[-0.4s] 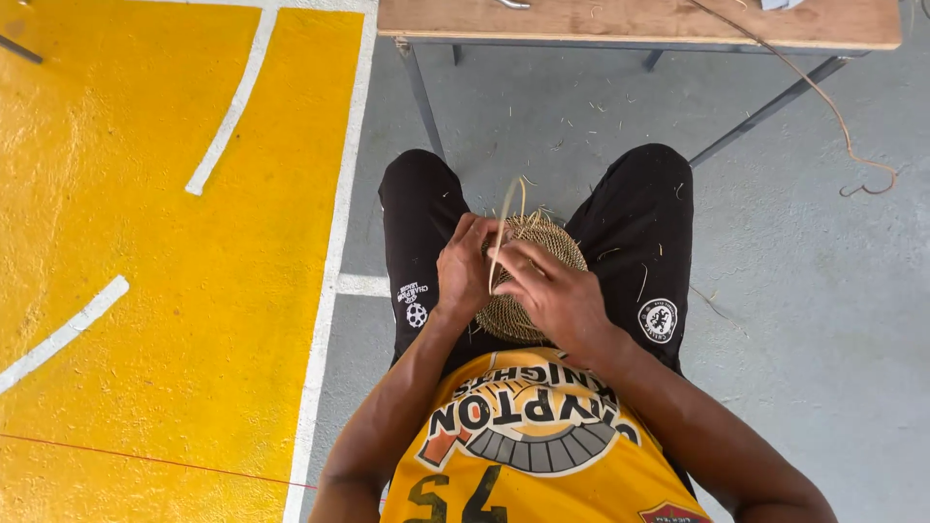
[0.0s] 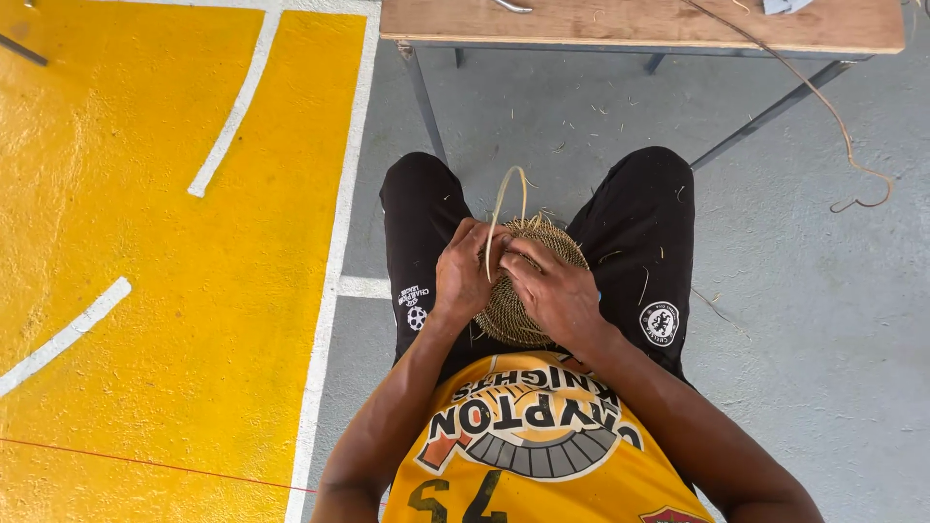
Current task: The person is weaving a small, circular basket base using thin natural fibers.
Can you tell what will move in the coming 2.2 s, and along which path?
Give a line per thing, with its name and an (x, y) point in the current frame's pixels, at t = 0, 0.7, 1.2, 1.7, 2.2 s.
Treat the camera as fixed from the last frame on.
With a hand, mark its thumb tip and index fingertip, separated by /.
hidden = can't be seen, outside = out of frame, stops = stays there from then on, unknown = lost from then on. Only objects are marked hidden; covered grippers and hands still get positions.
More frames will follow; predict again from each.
thin pale fiber strand: (509, 182) (532, 171) (560, 119) (533, 142) (553, 149)
left hand: (501, 241)/(503, 234) (504, 243)/(501, 237) (514, 246)/(525, 228) (503, 245)/(519, 218) (506, 239)/(508, 205)
right hand: (510, 276)/(508, 256) (521, 279)/(527, 256) (537, 215)/(537, 208) (529, 242)/(534, 235) (532, 254)/(534, 248)

